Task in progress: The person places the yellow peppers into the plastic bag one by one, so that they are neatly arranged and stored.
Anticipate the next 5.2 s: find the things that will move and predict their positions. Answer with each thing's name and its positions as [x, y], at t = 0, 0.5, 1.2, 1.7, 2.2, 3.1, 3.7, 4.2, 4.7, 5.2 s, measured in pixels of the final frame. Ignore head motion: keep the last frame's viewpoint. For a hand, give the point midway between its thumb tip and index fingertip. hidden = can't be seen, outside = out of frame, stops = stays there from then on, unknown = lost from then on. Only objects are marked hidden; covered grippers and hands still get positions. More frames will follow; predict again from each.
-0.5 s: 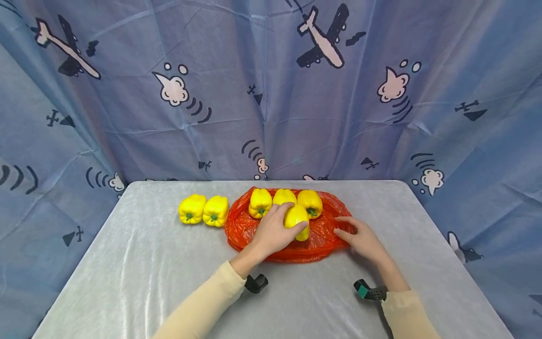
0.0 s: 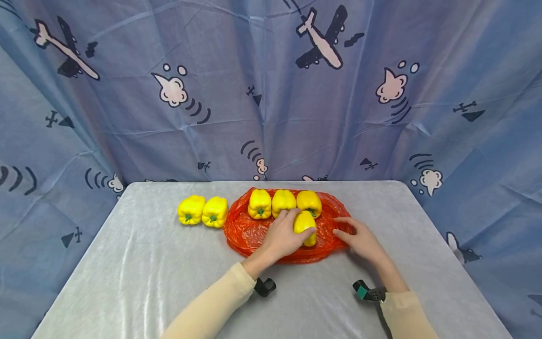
left hand: [316, 218] [317, 219] [318, 219] [302, 216] [283, 209] [240, 204] [227, 199] [231, 203] stops

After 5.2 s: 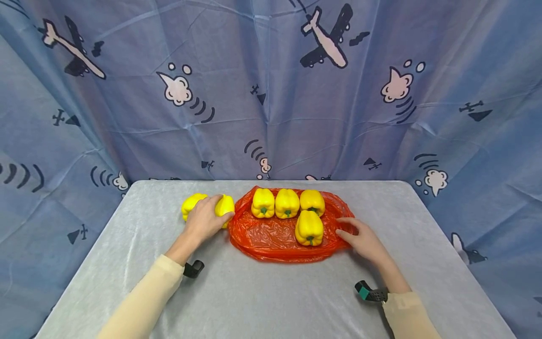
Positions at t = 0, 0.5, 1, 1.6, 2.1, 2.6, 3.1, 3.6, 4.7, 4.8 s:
yellow bell pepper: [223, 211] [222, 203] [228, 201] [252, 210] [267, 221] [278, 226] stops
left hand: [237, 204] [234, 195] [243, 193] [266, 202] [280, 213] [291, 218] [293, 219] [293, 217] [252, 201] [247, 200]

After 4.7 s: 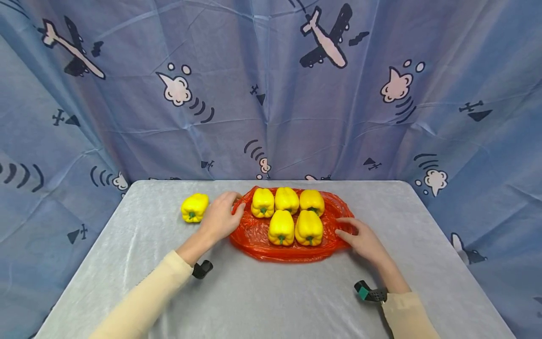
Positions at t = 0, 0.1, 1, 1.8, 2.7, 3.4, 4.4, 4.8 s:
yellow bell pepper: [195, 208] [195, 208] [195, 208] [198, 209] [206, 209] [217, 205] [230, 202] [244, 208]
left hand: [252, 201] [246, 200] [209, 193] [211, 198] [219, 197] [230, 193] [243, 190] [257, 197]

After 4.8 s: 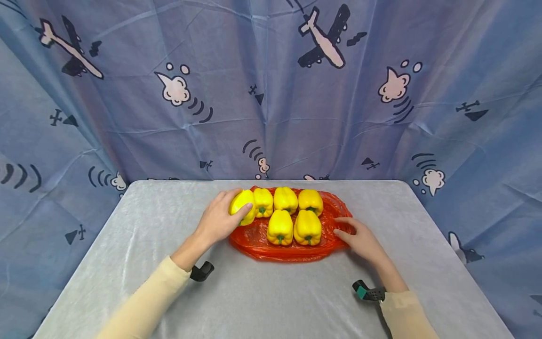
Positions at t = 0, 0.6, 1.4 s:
yellow bell pepper: [243, 207] [255, 221] [257, 228]
left hand: [256, 197] [268, 211] [271, 217]

